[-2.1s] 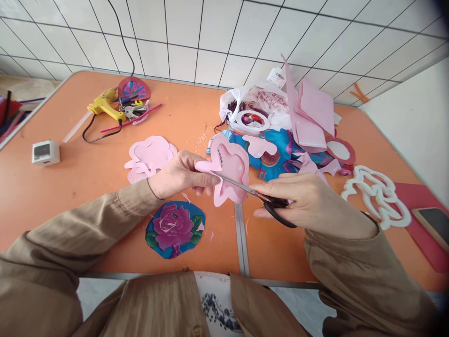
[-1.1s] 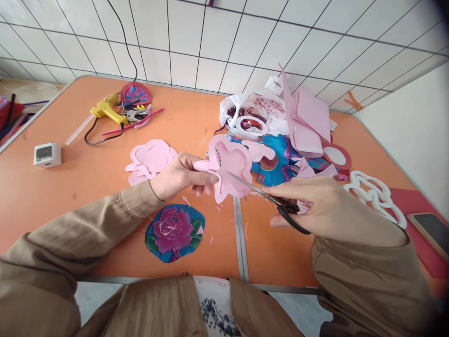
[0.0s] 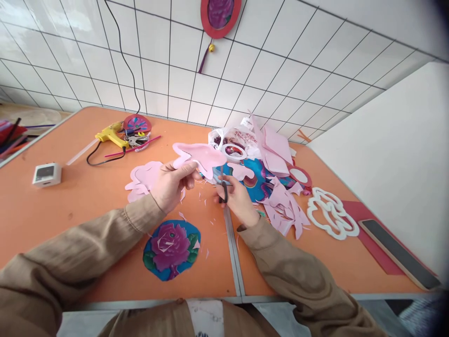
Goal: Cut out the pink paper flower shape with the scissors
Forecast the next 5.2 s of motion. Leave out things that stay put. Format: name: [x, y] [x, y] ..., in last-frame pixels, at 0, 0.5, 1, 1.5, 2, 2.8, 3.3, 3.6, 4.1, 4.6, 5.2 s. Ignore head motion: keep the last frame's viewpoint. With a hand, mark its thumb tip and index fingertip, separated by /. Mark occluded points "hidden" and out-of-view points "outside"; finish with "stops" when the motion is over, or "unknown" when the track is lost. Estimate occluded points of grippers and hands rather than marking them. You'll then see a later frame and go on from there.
pink paper flower cutout: [201, 156] [204, 154] [211, 158] [215, 162] [217, 163] [219, 168] [219, 162] [220, 160] [220, 157] stops
black-handled scissors: [222, 183] [224, 197] [226, 203] [224, 203] [221, 209] [203, 209] stops
left hand: [199, 161]/[196, 171] [202, 162]/[197, 173] [208, 168]/[204, 177] [209, 172]/[205, 182] [211, 174]/[206, 183] [213, 179]/[209, 190] [214, 179]/[208, 194] [216, 180]/[211, 191] [211, 164]/[206, 181] [212, 166]/[205, 178] [210, 173]/[208, 179]
right hand: [213, 184]/[215, 180] [229, 206]/[225, 196] [233, 215]/[228, 203] [228, 216]/[218, 193] [234, 217]/[217, 205] [223, 181]/[212, 186] [209, 183]/[214, 191] [209, 183]/[213, 182] [215, 179]/[215, 173] stops

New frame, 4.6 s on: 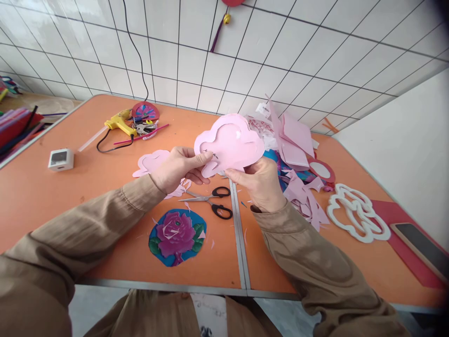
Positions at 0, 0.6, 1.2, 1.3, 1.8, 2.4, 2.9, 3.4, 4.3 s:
left hand: [220, 153]/[213, 167] [218, 162]/[216, 168] [216, 154]/[215, 169] [213, 147]/[215, 168] [216, 151]/[216, 173] [217, 158]/[211, 166] stops
right hand: [222, 169]/[222, 162] [221, 169]/[223, 160] [222, 169]/[224, 166] [222, 170]/[225, 168] [222, 169]/[222, 163] [219, 171]/[222, 162] [221, 171]/[222, 164] [221, 170]/[223, 168] [222, 165]/[225, 180]

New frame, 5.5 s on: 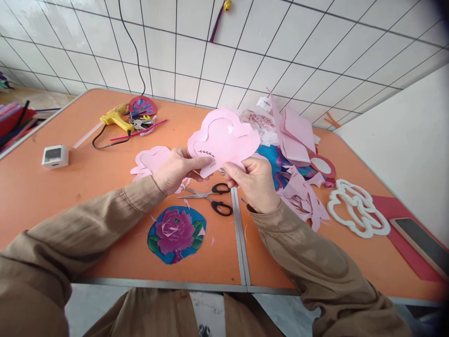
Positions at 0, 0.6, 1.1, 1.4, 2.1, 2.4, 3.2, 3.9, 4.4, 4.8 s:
pink paper flower cutout: [223, 141] [222, 143] [223, 143] [221, 140] [219, 142] [219, 142] [216, 142] [193, 129] [184, 121] [184, 116]
black-handled scissors: [208, 196] [208, 196] [208, 196] [208, 196] [208, 196] [208, 196] [208, 196] [208, 196] [206, 195] [239, 204]
left hand: [218, 160]/[213, 166] [218, 163]/[215, 166] [224, 167]/[215, 167] [220, 161]/[215, 165] [220, 163]/[214, 170] [223, 165]/[215, 171] [223, 164]/[216, 166] [207, 146]/[199, 149] [201, 136]/[194, 144] [202, 135]/[194, 143]
right hand: [222, 164]/[228, 180] [224, 165]/[231, 180] [225, 164]/[231, 176] [224, 164]/[224, 176] [216, 171]/[219, 182] [215, 173]/[219, 183] [217, 170]/[222, 176] [220, 203]/[208, 188] [220, 204]/[210, 194] [240, 219]/[224, 198]

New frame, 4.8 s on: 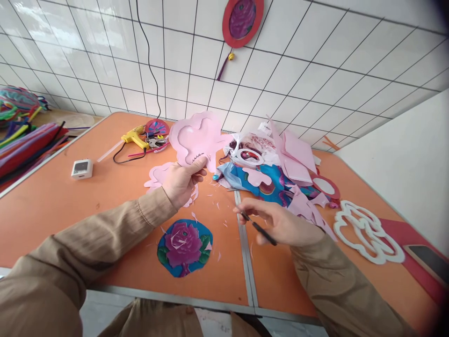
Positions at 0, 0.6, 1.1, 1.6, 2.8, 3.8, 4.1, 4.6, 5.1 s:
pink paper flower cutout: [198, 139] [206, 143] [207, 146] [209, 149] stops
black-handled scissors: [246, 217] [239, 199] [237, 199] [234, 201] [234, 202] stops
left hand: [213, 156]/[205, 161] [219, 162]/[211, 169] [221, 164]/[213, 170] [221, 165]/[213, 173] [222, 166]/[214, 173] [221, 167]/[213, 177] stops
right hand: [246, 234]/[231, 213] [250, 215]/[232, 205] [240, 215]/[226, 205] [236, 214]/[222, 206] [231, 218]/[224, 208] [226, 219]/[222, 203] [227, 219]/[221, 202] [227, 219]/[220, 204] [226, 222]/[221, 212]

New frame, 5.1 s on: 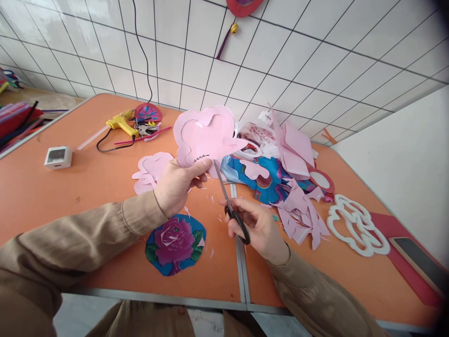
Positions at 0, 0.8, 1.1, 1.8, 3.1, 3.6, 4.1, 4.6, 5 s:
right hand: [221, 219]/[215, 207] [225, 221]/[218, 211] [221, 219]/[216, 204] [223, 215]/[216, 203] [219, 219]/[217, 205] [222, 217]/[217, 206] [223, 215]/[216, 204] [233, 220]/[216, 209] [241, 223]/[223, 208]

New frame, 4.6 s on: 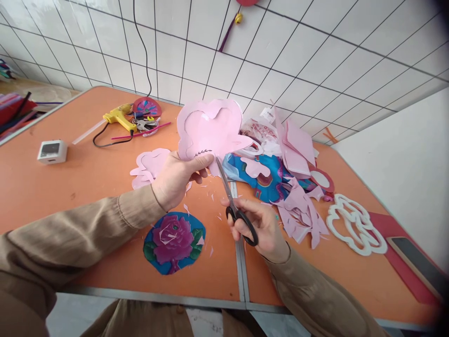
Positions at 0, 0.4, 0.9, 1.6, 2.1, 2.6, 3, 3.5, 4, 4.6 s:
pink paper flower cutout: [211, 132] [208, 132] [204, 127] [234, 162] [242, 176] [227, 190] [227, 192] [229, 195] [232, 194] [235, 193]
black-handled scissors: [232, 200] [236, 202] [219, 202] [217, 210] [235, 236] stops
left hand: [218, 156]/[210, 167] [218, 152]/[208, 162] [217, 147]/[205, 158] [232, 188]/[217, 189] [237, 203]/[219, 200] [220, 208]/[206, 208] [220, 213]/[207, 216] [226, 220]/[214, 218] [228, 234]/[216, 224] [226, 211]/[214, 213]
right hand: [234, 219]/[216, 207] [242, 222]/[223, 206] [228, 211]/[222, 202] [216, 215]/[215, 201] [220, 216]/[218, 207] [253, 210]/[234, 210] [226, 214]/[223, 214] [225, 216]/[228, 218] [230, 213]/[232, 219] [230, 216]/[231, 216]

